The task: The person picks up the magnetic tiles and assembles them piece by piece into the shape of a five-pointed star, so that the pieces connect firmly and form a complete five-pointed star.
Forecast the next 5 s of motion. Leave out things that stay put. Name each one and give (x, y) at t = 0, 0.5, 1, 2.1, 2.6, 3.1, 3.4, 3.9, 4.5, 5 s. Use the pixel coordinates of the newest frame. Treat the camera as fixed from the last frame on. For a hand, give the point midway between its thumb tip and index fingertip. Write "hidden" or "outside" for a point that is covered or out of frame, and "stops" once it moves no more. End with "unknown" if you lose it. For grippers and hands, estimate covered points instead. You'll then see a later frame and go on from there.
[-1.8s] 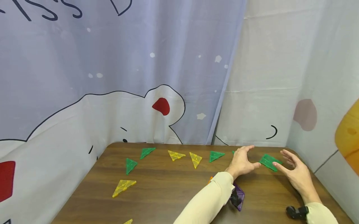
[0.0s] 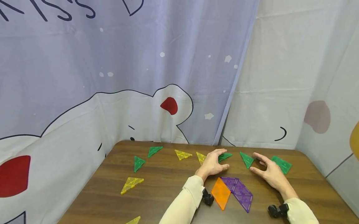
green triangle magnetic tile: (247, 159) (247, 159) (245, 160) (236, 160) stops
left hand: (225, 157) (223, 160) (225, 162) (228, 161) (229, 162) (229, 162) (229, 162) (229, 157) (210, 149) (189, 150)
right hand: (249, 159) (247, 161) (245, 163) (233, 162) (233, 162) (234, 162) (234, 162) (237, 158) (232, 155) (215, 152)

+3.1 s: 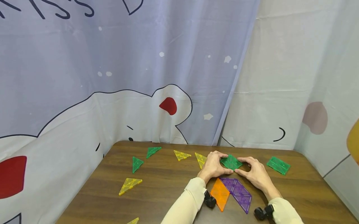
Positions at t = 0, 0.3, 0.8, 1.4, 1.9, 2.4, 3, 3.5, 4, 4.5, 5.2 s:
yellow triangle magnetic tile: (181, 156) (181, 156) (181, 156) (181, 156) (181, 156) (181, 156) (181, 156) (182, 157) (187, 164) (187, 165) (190, 164)
left hand: (228, 163) (228, 162) (228, 158) (209, 149) (188, 150) (181, 152) (181, 155) (180, 158) (184, 162) (187, 162) (191, 163)
right hand: (233, 163) (233, 163) (236, 159) (231, 155) (214, 153) (200, 153) (197, 160) (198, 162) stops

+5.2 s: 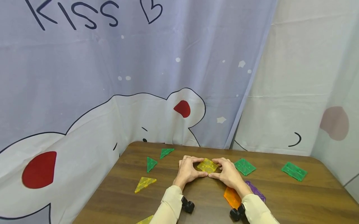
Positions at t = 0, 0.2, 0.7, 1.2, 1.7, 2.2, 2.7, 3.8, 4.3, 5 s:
left hand: (204, 165) (204, 165) (200, 158) (191, 150) (170, 154) (153, 160) (149, 164) stops
right hand: (208, 166) (208, 166) (208, 162) (206, 159) (193, 159) (180, 160) (172, 164) (166, 161) (164, 159) (163, 158)

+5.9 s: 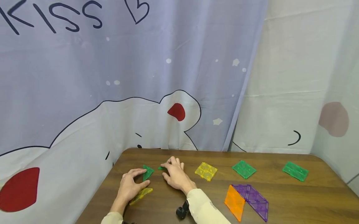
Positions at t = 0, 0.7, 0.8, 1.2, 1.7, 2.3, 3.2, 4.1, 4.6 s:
green triangle magnetic tile: (148, 172) (153, 172) (153, 173) (153, 175) (155, 175) (154, 176) (150, 172) (159, 173) (160, 173)
green triangle magnetic tile: (162, 167) (169, 170) (169, 170) (168, 170) (168, 171) (167, 170) (168, 170) (166, 172) (167, 172)
left hand: (147, 175) (151, 175) (151, 175) (153, 177) (154, 174) (153, 174) (150, 170) (159, 172) (147, 168)
right hand: (160, 168) (166, 169) (166, 169) (164, 172) (164, 171) (164, 171) (164, 171) (163, 172) (167, 163)

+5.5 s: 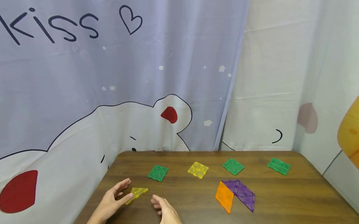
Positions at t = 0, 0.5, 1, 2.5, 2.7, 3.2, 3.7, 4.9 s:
yellow triangle magnetic tile: (137, 194) (136, 193) (136, 193) (136, 206) (136, 208) stops
left hand: (131, 184) (135, 190) (136, 192) (134, 206) (134, 207) (135, 207) (137, 206) (138, 186)
right hand: (147, 207) (142, 216) outside (141, 209) (140, 208) (140, 208) (141, 207) (151, 195)

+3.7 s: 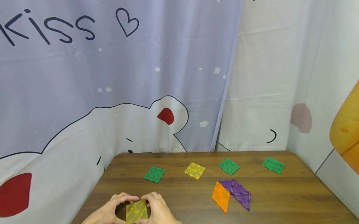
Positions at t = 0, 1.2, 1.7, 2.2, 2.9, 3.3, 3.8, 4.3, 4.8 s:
orange and purple magnetic tile assembly: (231, 193) (231, 193) (231, 193) (231, 193) (227, 193) (222, 197) stops
left hand: (133, 208) (134, 187) (161, 173) (195, 186) (211, 196) (211, 198) (210, 200) (208, 195) (207, 194)
right hand: (137, 209) (148, 196) (188, 172) (238, 181) (237, 196) (231, 197) (230, 199) (230, 203) (230, 197)

